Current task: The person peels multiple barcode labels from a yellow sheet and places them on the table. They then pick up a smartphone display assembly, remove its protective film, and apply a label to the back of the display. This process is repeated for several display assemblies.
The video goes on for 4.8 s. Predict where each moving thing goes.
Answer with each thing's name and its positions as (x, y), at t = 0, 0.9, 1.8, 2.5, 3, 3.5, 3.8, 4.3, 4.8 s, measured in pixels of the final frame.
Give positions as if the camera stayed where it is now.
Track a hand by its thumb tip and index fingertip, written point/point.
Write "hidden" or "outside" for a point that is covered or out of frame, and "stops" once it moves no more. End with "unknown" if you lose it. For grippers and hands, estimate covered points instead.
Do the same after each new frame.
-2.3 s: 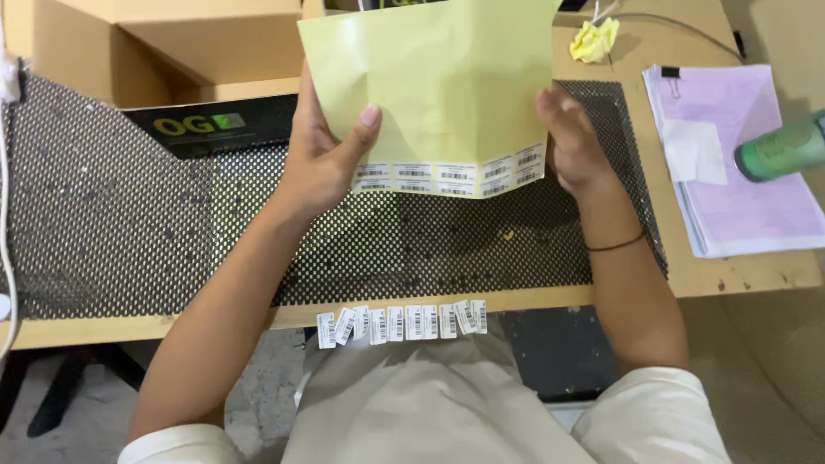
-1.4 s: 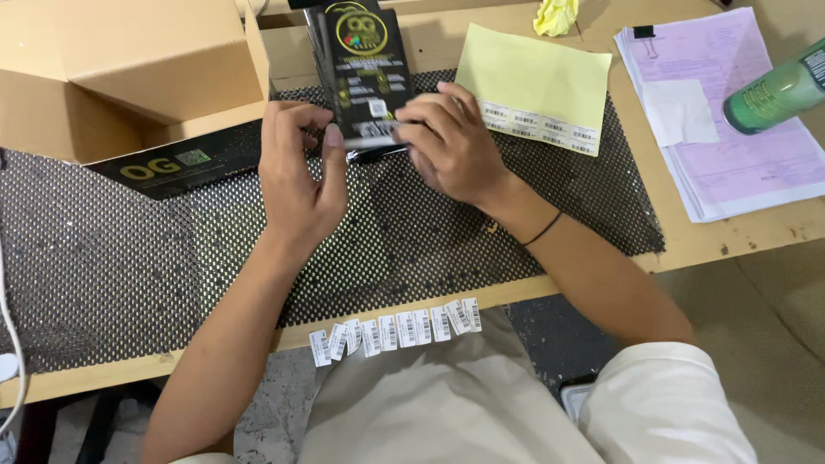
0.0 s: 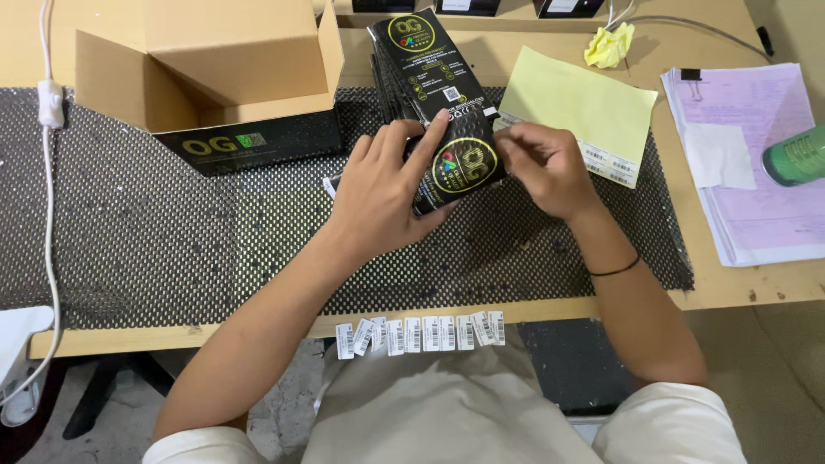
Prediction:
black OG pouch: (436, 168) (374, 210) (404, 209) stops
phone display with orange flex cable: hidden (537, 163) (483, 161) (450, 183) (442, 181) (491, 151) (482, 152) stops
left hand: (452, 214)/(449, 123) (462, 211)/(472, 193) (476, 276)/(480, 280) (437, 294)/(440, 316) (470, 282)/(469, 292) (454, 323)/(444, 284) (470, 348)/(470, 330) (476, 352)/(489, 339) (483, 363)/(485, 339)
right hand: (498, 152)/(488, 167) (593, 116)/(579, 136) (504, 220)/(500, 223) (484, 227)/(489, 237) (474, 227)/(483, 238) (516, 170)/(512, 168) (507, 161)/(545, 184) stops

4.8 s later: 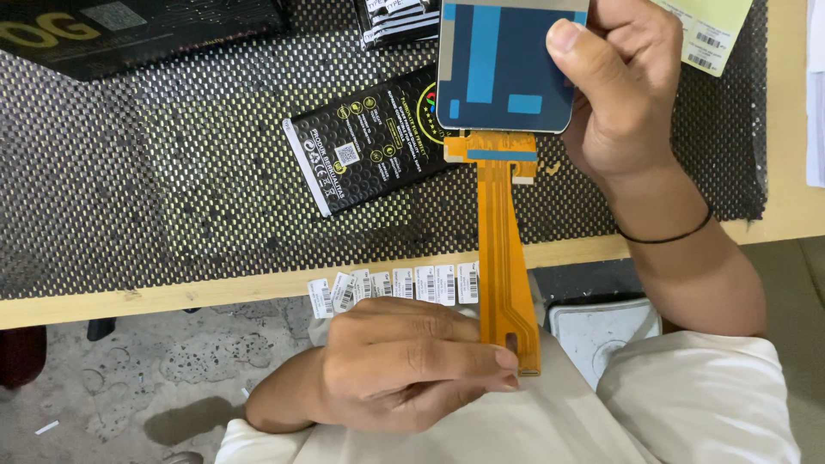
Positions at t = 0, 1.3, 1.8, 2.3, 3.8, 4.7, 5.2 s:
phone display with orange flex cable: (512, 36) (493, 55) (446, 103) (408, 113) (419, 102) (414, 138) (348, 154)
left hand: (502, 387)/(508, 360) (461, 421)/(463, 399) (458, 429)/(479, 413) (466, 291)/(476, 289) (465, 354)/(397, 368) (434, 346)/(429, 268) (322, 262)/(319, 236)
right hand: (557, 40)/(613, 83) (535, 125)/(540, 110) (510, 231)/(504, 219) (501, 223)/(501, 225) (467, 180)/(427, 107) (452, 198)/(408, 132) (474, 141)/(470, 69)

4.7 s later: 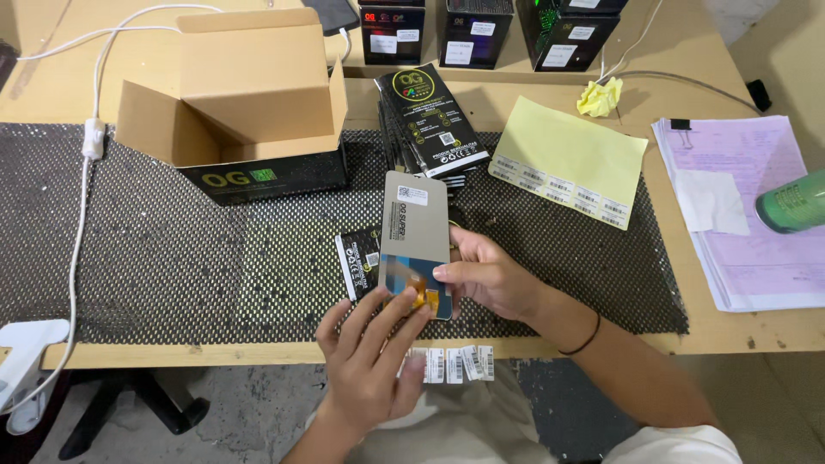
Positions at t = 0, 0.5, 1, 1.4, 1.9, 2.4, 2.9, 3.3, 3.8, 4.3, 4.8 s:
phone display with orange flex cable: (415, 242) (375, 253) (441, 269) (390, 248) (415, 234) (416, 263) (408, 265) (392, 245) (405, 230) (454, 331) (405, 309)
clear printed protective film: hidden (375, 253) (441, 269) (448, 376) (470, 353) (458, 359) (451, 358) (451, 354) (454, 337) (462, 304) (407, 279)
left hand: (417, 370)/(419, 323) (347, 320)/(347, 307) (455, 353)/(440, 326) (421, 346)/(361, 314) (419, 345)/(376, 286) (417, 354)/(393, 330) (416, 355)/(394, 334) (402, 344)/(377, 330) (396, 329)/(377, 269) (392, 321)/(418, 322) (335, 272)/(370, 273)
right hand: (436, 281)/(413, 245) (450, 248)/(448, 210) (478, 215)/(477, 220) (526, 423)/(529, 425) (544, 323)/(547, 324) (530, 326)/(528, 325) (522, 328)/(520, 330) (524, 325)/(522, 328) (531, 306)/(533, 311) (554, 274)/(556, 282) (513, 268)/(517, 264)

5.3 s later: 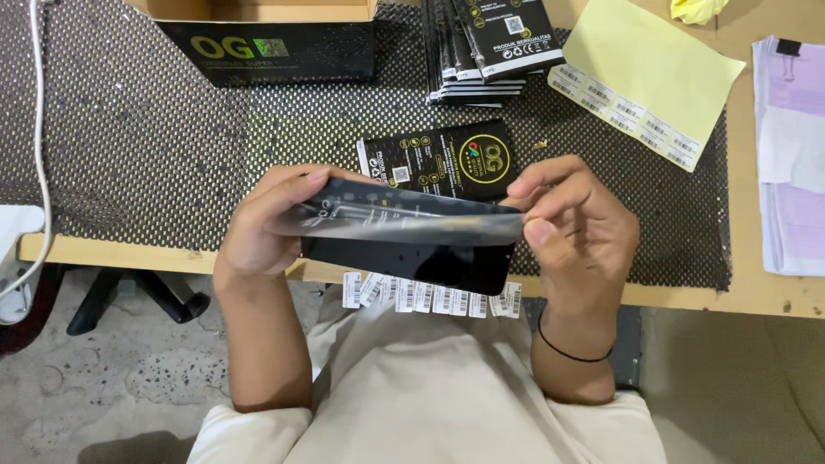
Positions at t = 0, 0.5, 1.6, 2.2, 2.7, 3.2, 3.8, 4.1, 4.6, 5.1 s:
phone display with orange flex cable: (406, 251) (461, 248) (493, 190) (502, 232) (555, 330) (410, 237) (433, 248) (437, 250) (466, 264) (473, 274)
clear printed protective film: (406, 219) (467, 255) (493, 190) (502, 232) hidden hidden hidden hidden hidden hidden
white barcode label: (512, 299) (512, 299) (512, 299) (512, 299) (512, 299) (512, 299) (512, 299) (525, 290) (513, 288) (496, 274)
left hand: (326, 184)/(373, 191) (368, 253)/(400, 248) (424, 257)/(445, 211) (407, 276)/(442, 248) (491, 336)/(532, 308) (430, 326)/(411, 242) (449, 322)/(438, 253) (454, 320)/(443, 255) (467, 323)/(462, 265) (475, 324)/(483, 258)
right hand: (538, 227)/(534, 230) (583, 260)/(582, 267) (452, 279)/(437, 267) (605, 226)/(586, 195) (608, 336)/(642, 309) (518, 340)/(513, 286) (517, 339)/(515, 306) (532, 299)/(555, 310) (502, 316)/(502, 287) (481, 284)/(492, 255)

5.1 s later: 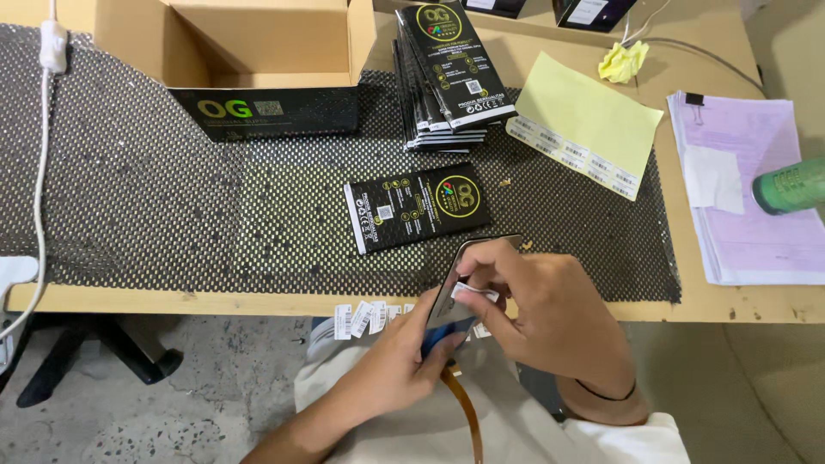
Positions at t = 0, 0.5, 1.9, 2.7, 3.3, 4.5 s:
black OG pouch: (418, 206) (418, 206) (444, 172) (448, 150) (294, 46) hidden
black OG pouch: (455, 62) (455, 62) (455, 62) (455, 62) (455, 62) (461, 121)
phone display with orange flex cable: (454, 296) (452, 285) (601, 87) hidden hidden hidden
white barcode label: (474, 293) (449, 287) (633, 70) hidden hidden hidden
left hand: (459, 343)/(462, 281) (455, 335)/(455, 300) (474, 215)/(460, 130) (440, 178)/(440, 102) (250, 69)/(274, 31) (424, 148)/(427, 75)
right hand: (462, 301)/(469, 275) (463, 294)/(521, 235) (637, 97)/(683, 78) (498, 175)/(504, 146) (474, 152)/(488, 98) (461, 226)/(437, 196)

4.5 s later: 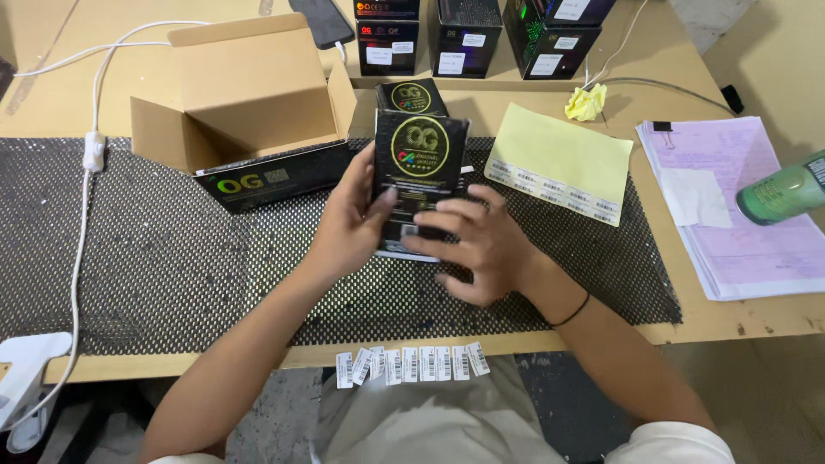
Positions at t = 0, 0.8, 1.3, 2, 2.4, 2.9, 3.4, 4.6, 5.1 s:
black OG pouch: (418, 180) (433, 228) (444, 249) (375, 265) stops
phone display with orange flex cable: hidden hidden (576, 172) (471, 260) (450, 259) (445, 258) (439, 259) (471, 231) (468, 232)
left hand: (397, 204)/(390, 145) (417, 274)/(447, 201) (452, 305)/(449, 228) (446, 371)/(437, 351) (442, 379)/(466, 380) (425, 372)/(441, 396) (450, 378)/(443, 377) (479, 443)/(473, 397) (479, 445)/(473, 391)
right hand: (439, 269)/(414, 244) (470, 237)/(464, 233) (640, 138)/(629, 140) (477, 329)/(478, 330) (481, 304)/(490, 325) (471, 305)/(456, 304) (460, 309)/(478, 340) (496, 257)/(482, 242) (493, 259)/(477, 255)

